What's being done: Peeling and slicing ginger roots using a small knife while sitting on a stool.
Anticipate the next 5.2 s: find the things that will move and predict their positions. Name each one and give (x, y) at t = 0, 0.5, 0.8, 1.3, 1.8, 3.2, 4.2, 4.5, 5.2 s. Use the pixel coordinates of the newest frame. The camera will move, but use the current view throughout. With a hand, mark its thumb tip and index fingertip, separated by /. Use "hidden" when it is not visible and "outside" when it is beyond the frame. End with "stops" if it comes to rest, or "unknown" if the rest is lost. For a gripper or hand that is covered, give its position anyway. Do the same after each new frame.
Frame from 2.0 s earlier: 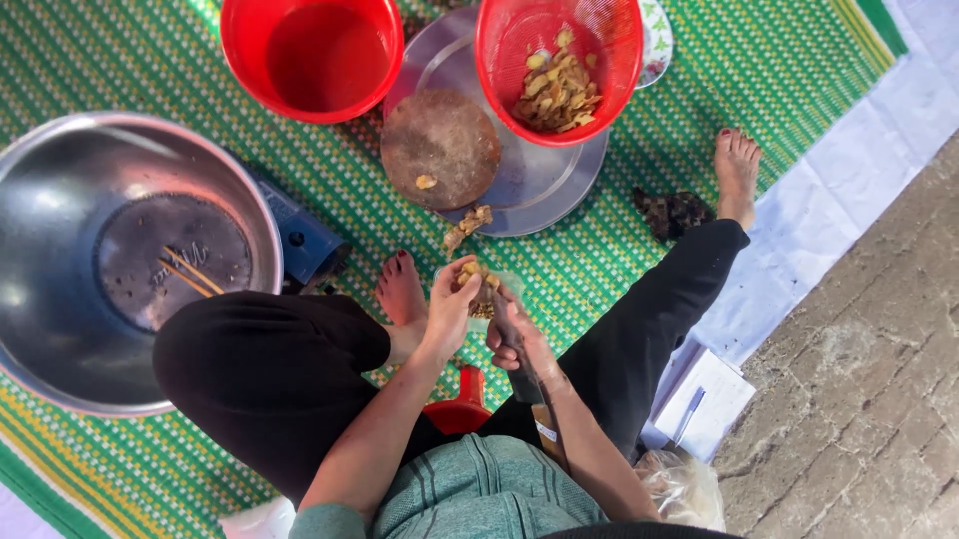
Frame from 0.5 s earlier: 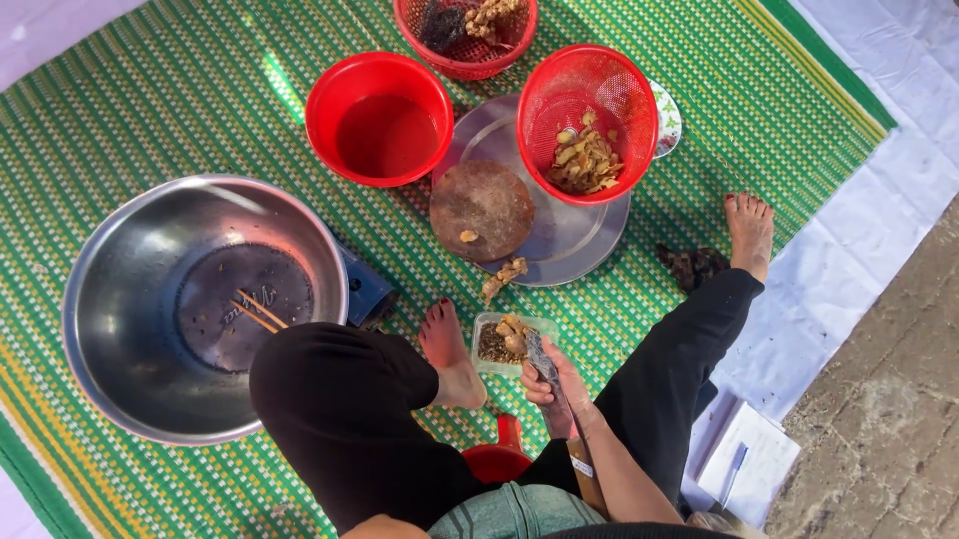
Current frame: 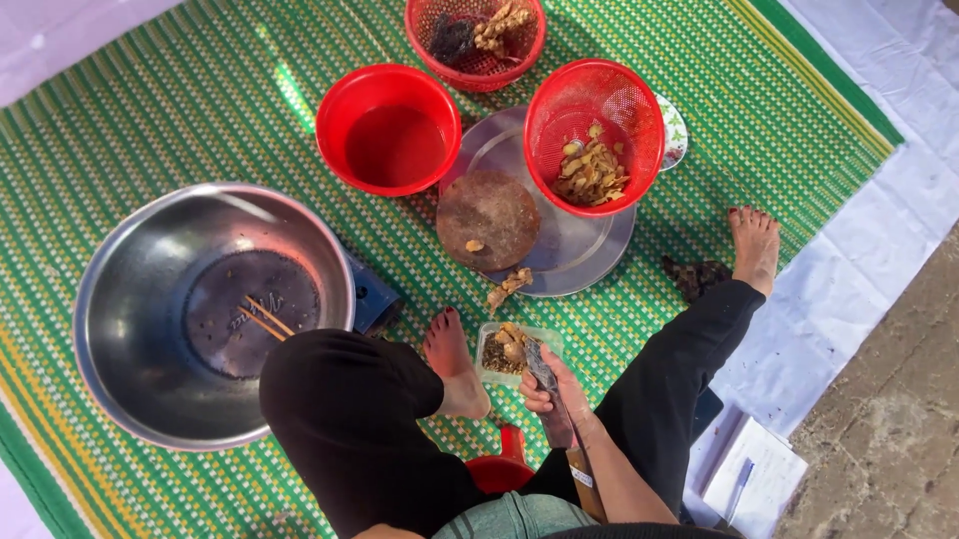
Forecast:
right hand: (544, 345)/(535, 384) (557, 348)/(544, 373) (552, 346)/(530, 343) (536, 359)/(514, 352) (532, 352)/(510, 343) (528, 354)/(506, 343) (530, 353)/(515, 339) stops

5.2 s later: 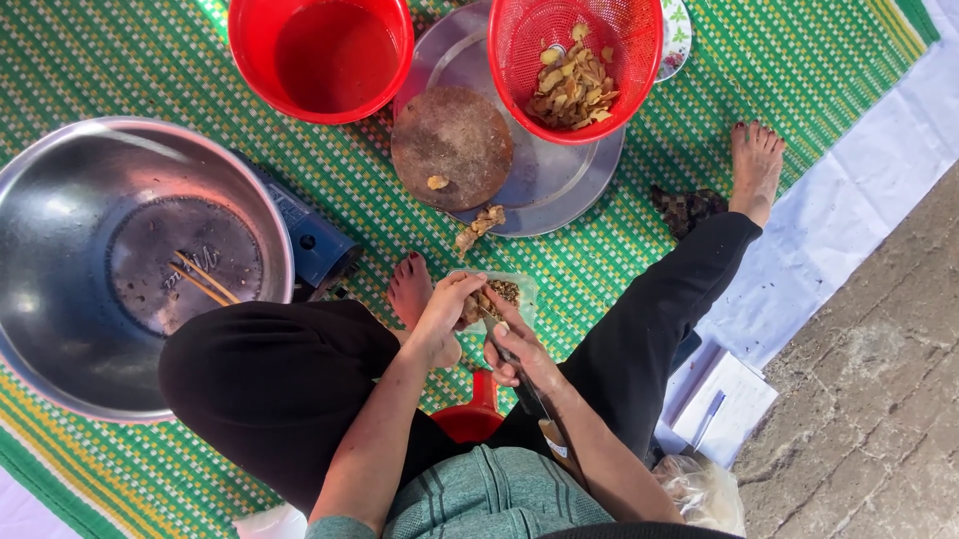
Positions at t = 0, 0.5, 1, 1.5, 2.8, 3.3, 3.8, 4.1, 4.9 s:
knobby piece of ginger root: (472, 302) (472, 305) (470, 305) (469, 304) (472, 284) stops
left hand: (484, 275)/(486, 293) (486, 279)/(487, 294) (482, 280)/(485, 296) (480, 282)/(482, 295) (476, 267)/(479, 259) (477, 270)/(480, 262) (478, 271)/(481, 261) (476, 270)/(478, 261) (467, 263)/(476, 260)
right hand: (498, 324)/(486, 293) (503, 324)/(484, 295) (500, 324)/(482, 297) (498, 322)/(481, 297) (507, 312)/(490, 300) (507, 313)/(489, 301) (513, 304)/(497, 325) stops

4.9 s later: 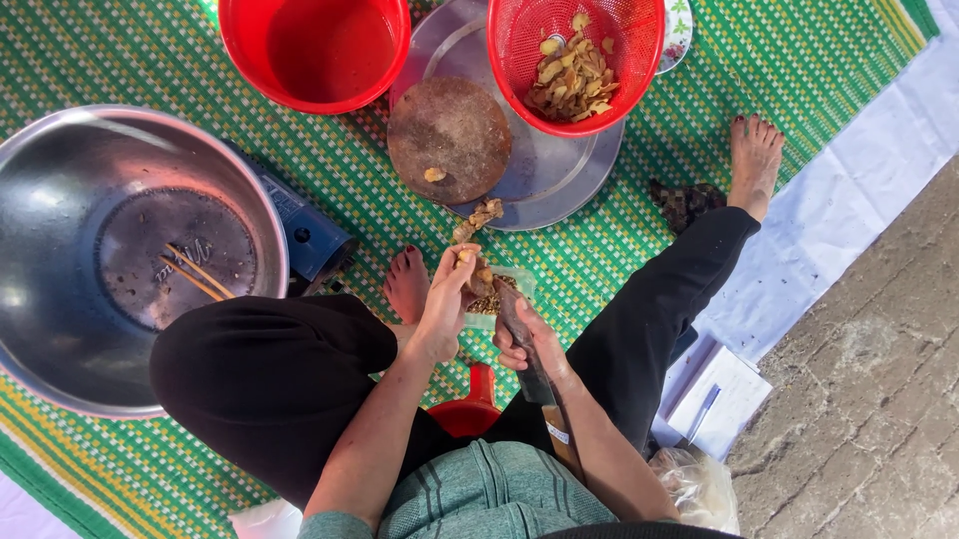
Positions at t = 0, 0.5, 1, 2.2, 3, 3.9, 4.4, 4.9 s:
left hand: (467, 253)/(476, 251) (460, 252)/(466, 262) (464, 257)/(465, 269) (462, 249)/(475, 265) (472, 252)/(491, 276) (481, 252)/(494, 275) (486, 250)/(495, 270) (465, 239)/(480, 267)
right hand: (519, 294)/(497, 318) (506, 304)/(483, 285) (498, 306)/(481, 284) (498, 307)/(483, 283) (494, 313)/(482, 287) (496, 308)/(483, 285) (499, 303)/(481, 283) (489, 313)/(479, 283)

